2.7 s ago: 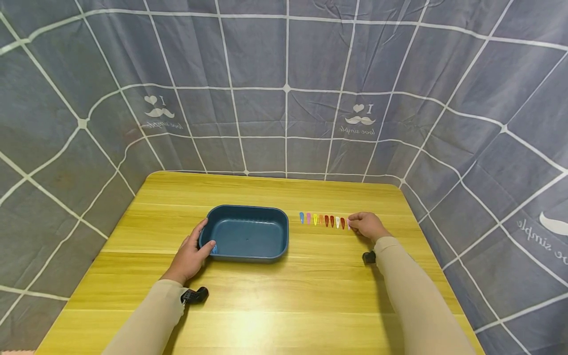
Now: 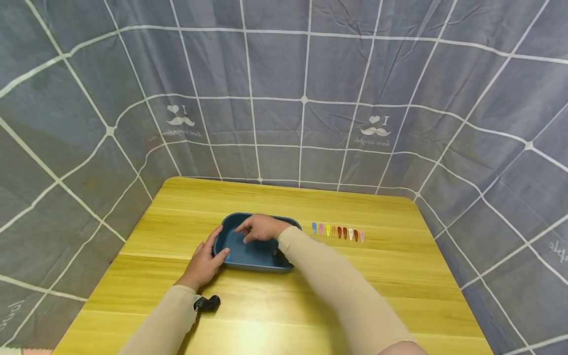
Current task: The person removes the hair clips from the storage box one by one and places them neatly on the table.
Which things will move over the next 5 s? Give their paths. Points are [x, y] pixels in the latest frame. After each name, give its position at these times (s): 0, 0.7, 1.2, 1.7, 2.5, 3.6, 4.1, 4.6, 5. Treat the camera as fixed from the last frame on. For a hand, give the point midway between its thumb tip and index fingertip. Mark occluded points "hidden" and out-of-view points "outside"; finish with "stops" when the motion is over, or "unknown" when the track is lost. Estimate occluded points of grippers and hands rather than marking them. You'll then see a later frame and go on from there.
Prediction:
light blue hair clip: hidden hidden [231, 255] [230, 254] [230, 253] hidden hidden [252, 222] [257, 216]
right hand: [236, 238] [229, 253] [227, 259] [226, 256] [225, 258] [234, 242] [241, 233] [247, 225] [250, 217]

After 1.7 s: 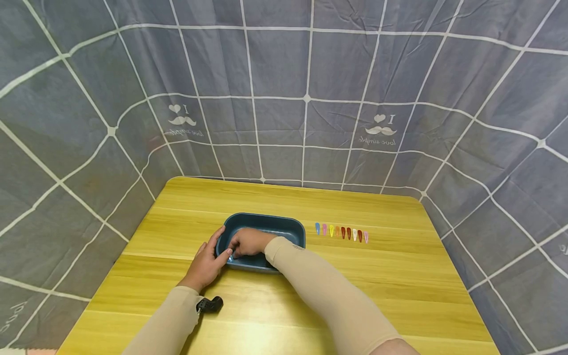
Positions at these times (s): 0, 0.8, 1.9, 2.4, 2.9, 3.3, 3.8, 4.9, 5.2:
light blue hair clip: [233, 254] [233, 254] hidden hidden [255, 222] [259, 217] hidden [296, 203] [305, 201]
right hand: [228, 257] [227, 259] [236, 243] [243, 233] [249, 226] [252, 217] [262, 210] [289, 204] [299, 202]

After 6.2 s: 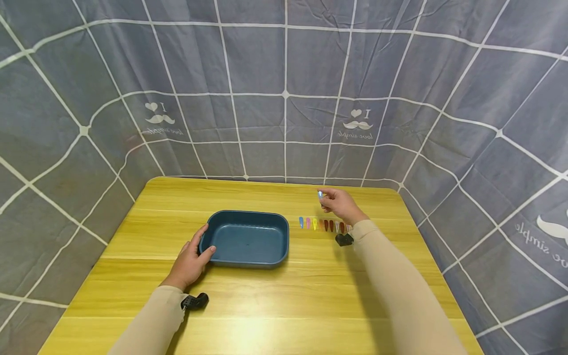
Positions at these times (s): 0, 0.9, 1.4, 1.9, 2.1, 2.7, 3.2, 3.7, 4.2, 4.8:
light blue hair clip: [320, 195] [344, 206] [353, 216] [353, 223] stops
right hand: [316, 195] [341, 207] [350, 215] [350, 223] stops

